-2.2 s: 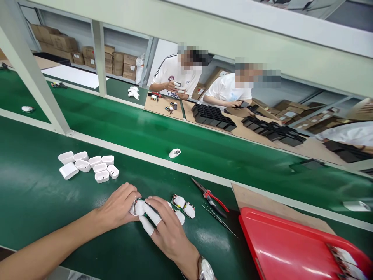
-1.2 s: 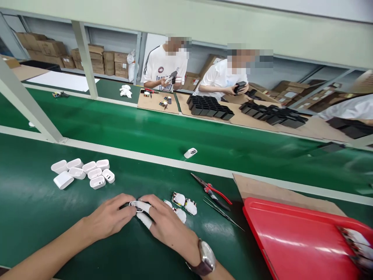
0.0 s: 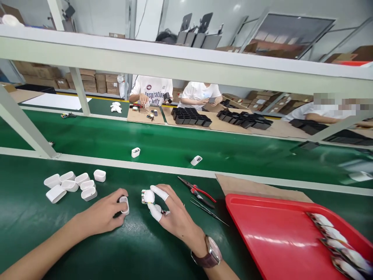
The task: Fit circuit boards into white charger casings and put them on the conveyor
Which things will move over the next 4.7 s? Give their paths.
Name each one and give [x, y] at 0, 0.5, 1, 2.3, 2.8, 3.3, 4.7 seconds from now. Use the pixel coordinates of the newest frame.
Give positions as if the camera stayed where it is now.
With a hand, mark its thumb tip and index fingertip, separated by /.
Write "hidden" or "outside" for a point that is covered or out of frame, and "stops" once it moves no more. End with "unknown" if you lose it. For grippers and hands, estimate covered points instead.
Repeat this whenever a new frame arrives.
white charger casing: [124, 205] [120, 209] [118, 208] [132, 189] [146, 155] stops
white charger casing: [100, 175] [100, 175] [100, 175] [100, 175] [100, 175] [100, 175] [117, 203]
circuit board with white pad: [148, 197] [129, 210] [129, 210] hidden hidden hidden hidden
circuit board with white pad: [157, 208] [157, 208] [157, 208] [157, 208] [157, 208] [140, 221] [135, 208]
circuit board with white pad: [176, 209] [176, 209] [176, 209] [177, 208] [163, 204] stops
circuit board with white pad: [10, 145] [10, 145] [10, 145] [10, 145] [10, 145] [110, 156] hidden
left hand: [122, 210]/[122, 213] [126, 218]/[128, 196] [126, 217]/[128, 196] [126, 186]/[123, 192] [123, 146]/[119, 145] [107, 155]/[105, 156] [120, 217]/[119, 203]
right hand: [154, 202]/[150, 188] [137, 217]/[128, 208] [139, 216]/[134, 220] [185, 208]/[178, 198] [186, 214]/[183, 200] [151, 224]/[143, 216] [140, 214]/[132, 201]

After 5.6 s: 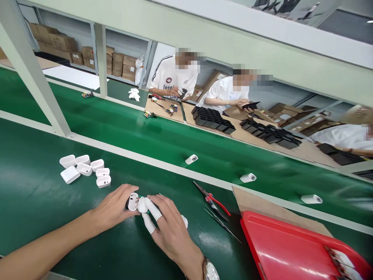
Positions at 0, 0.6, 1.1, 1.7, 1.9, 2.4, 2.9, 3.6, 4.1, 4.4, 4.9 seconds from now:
white charger casing: [133, 201] [131, 203] [132, 202] [131, 201] [132, 203] [138, 205] [158, 210] [166, 151] stops
white charger casing: [104, 181] [104, 181] [104, 181] [104, 181] [104, 181] [104, 181] [104, 181] [104, 181] [138, 203] [139, 206] [138, 207]
circuit board with white pad: [164, 199] [164, 199] [164, 199] [164, 199] [164, 199] [164, 199] [164, 199] [144, 192] [143, 198] [142, 202] [141, 204]
left hand: [138, 210]/[138, 190] [139, 207]/[140, 194] [136, 208]/[140, 196] [135, 210]/[140, 197] [133, 211]/[138, 190] [134, 210]/[137, 197] [137, 209]/[138, 214] [118, 168]/[111, 163] [139, 212]/[139, 202] [141, 215]/[143, 199] [142, 215]/[144, 198]
right hand: [151, 215]/[146, 201] [149, 215]/[139, 205] [147, 212]/[139, 203] [136, 211]/[134, 204] [135, 212]/[131, 203] [142, 208]/[137, 203] [177, 207]/[174, 197] [170, 208]/[162, 202] [165, 216]/[162, 205] [158, 217]/[154, 206] [157, 218]/[149, 211]

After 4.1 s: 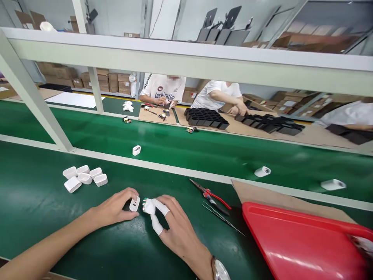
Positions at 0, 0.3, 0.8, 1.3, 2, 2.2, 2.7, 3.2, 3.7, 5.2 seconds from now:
white charger casing: [135, 204] [134, 206] [131, 205] [132, 203] [137, 195] [140, 148] [197, 160] stops
white charger casing: [101, 180] [101, 180] [101, 180] [101, 180] [101, 180] [101, 180] [102, 179] [130, 202] [129, 201] [143, 147]
circuit board with white pad: [149, 206] [142, 207] [139, 206] [138, 206] hidden hidden hidden hidden hidden hidden
circuit board with white pad: [167, 208] [167, 208] [167, 208] [167, 208] [167, 208] [167, 206] [161, 207] [153, 209] [138, 205] hidden
left hand: [135, 212]/[135, 203] [138, 215]/[138, 199] [137, 214]/[138, 198] [135, 212]/[138, 197] [132, 200]/[135, 203] [134, 157]/[134, 158] [108, 182]/[105, 177] [138, 219]/[134, 201] [133, 208]/[136, 193] [136, 152]/[132, 155]
right hand: [156, 211]/[151, 201] [150, 213]/[145, 202] [151, 215]/[142, 209] [148, 216]/[139, 209] [177, 208]/[174, 195] [173, 213]/[168, 206] [176, 214]/[159, 208] [160, 214]/[153, 204] [145, 213]/[140, 202] [187, 225]/[181, 216]

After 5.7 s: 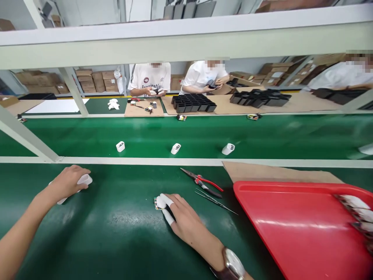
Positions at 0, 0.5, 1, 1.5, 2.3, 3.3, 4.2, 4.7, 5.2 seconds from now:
white charger casing: [85, 180] [120, 203] [113, 207] [109, 202] [109, 205] [115, 206] [124, 200] [151, 168] [169, 145]
circuit board with white pad: [160, 202] [152, 204] [134, 205] [131, 205] [126, 205] [127, 208] hidden hidden hidden
left hand: [93, 180]/[92, 171] [133, 220]/[133, 192] [129, 214]/[134, 205] [125, 209]/[125, 185] [122, 212]/[126, 186] [123, 215]/[129, 187] [126, 207]/[129, 211] unknown
right hand: [169, 207]/[159, 198] [158, 208]/[152, 198] [145, 211]/[135, 201] [144, 213]/[132, 201] [137, 212]/[130, 209] [135, 214]/[126, 204] [151, 207]/[143, 194] [182, 233]/[181, 213] outside

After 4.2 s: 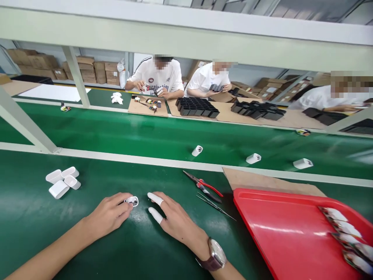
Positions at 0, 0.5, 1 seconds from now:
white charger casing: [132, 201] [159, 170] [178, 147]
right hand: [154, 209]/[148, 195] [188, 238]/[187, 218] outside

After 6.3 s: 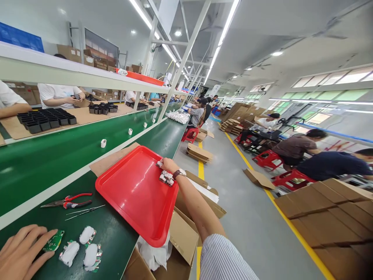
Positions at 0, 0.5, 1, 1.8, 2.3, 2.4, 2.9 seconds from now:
circuit board with white pad: hidden hidden outside outside [18, 276] stops
circuit board with white pad: hidden [51, 242] outside stops
circuit board with white pad: [87, 235] [87, 235] [87, 235] [87, 235] [87, 235] [87, 235] [77, 250]
circuit board with white pad: [92, 257] [92, 257] [92, 257] [92, 257] [92, 257] [89, 252] [85, 239]
circuit board with white pad: [161, 163] [164, 156] [51, 230] [44, 220] [46, 223] stops
right hand: [158, 165]/[160, 162] [157, 158]/[159, 156] [57, 240]/[46, 232] [51, 222]/[28, 223] [95, 272]/[97, 249] [88, 262]/[89, 255] [85, 243]/[77, 238]

